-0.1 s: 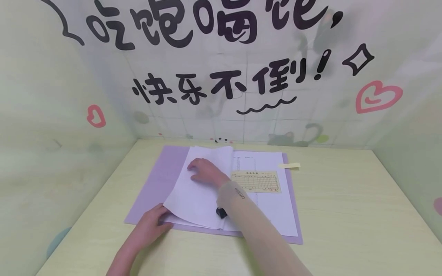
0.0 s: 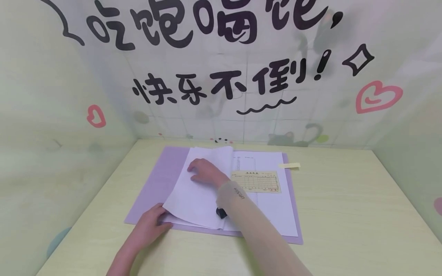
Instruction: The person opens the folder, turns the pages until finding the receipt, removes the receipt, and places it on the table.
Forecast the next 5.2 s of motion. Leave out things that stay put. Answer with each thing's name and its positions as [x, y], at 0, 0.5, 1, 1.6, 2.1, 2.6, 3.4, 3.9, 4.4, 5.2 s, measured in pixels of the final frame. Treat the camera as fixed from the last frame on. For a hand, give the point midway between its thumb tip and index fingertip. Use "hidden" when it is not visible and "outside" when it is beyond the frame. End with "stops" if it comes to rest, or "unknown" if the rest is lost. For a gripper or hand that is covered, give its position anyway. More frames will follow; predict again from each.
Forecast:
left hand: [167, 217] [161, 214] [161, 215] [164, 217] [163, 217] [163, 216] [177, 216] [179, 224] stops

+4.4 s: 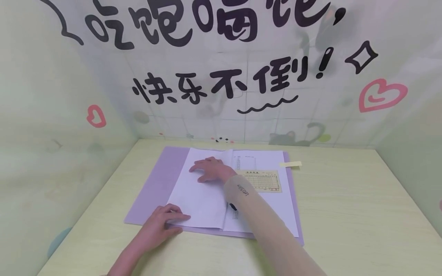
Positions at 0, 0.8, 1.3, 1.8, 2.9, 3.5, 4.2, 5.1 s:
right hand: [188, 176] [207, 160] [243, 154] [265, 157] [272, 175] stops

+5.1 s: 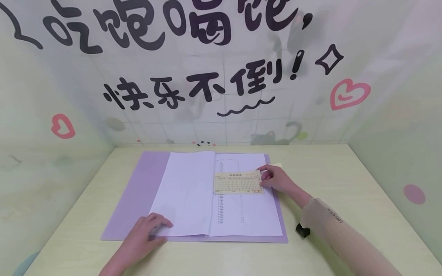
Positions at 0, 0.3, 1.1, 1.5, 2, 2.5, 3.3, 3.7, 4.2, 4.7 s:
yellow paper receipt: [238, 182] [239, 183] [247, 179] [256, 179] [274, 182] [292, 182] [314, 185] [316, 189] [315, 191] [314, 193]
right hand: [253, 177] [253, 177] [262, 173] [272, 171] [290, 172] [310, 173] [332, 178] [334, 181] [332, 184] [329, 185]

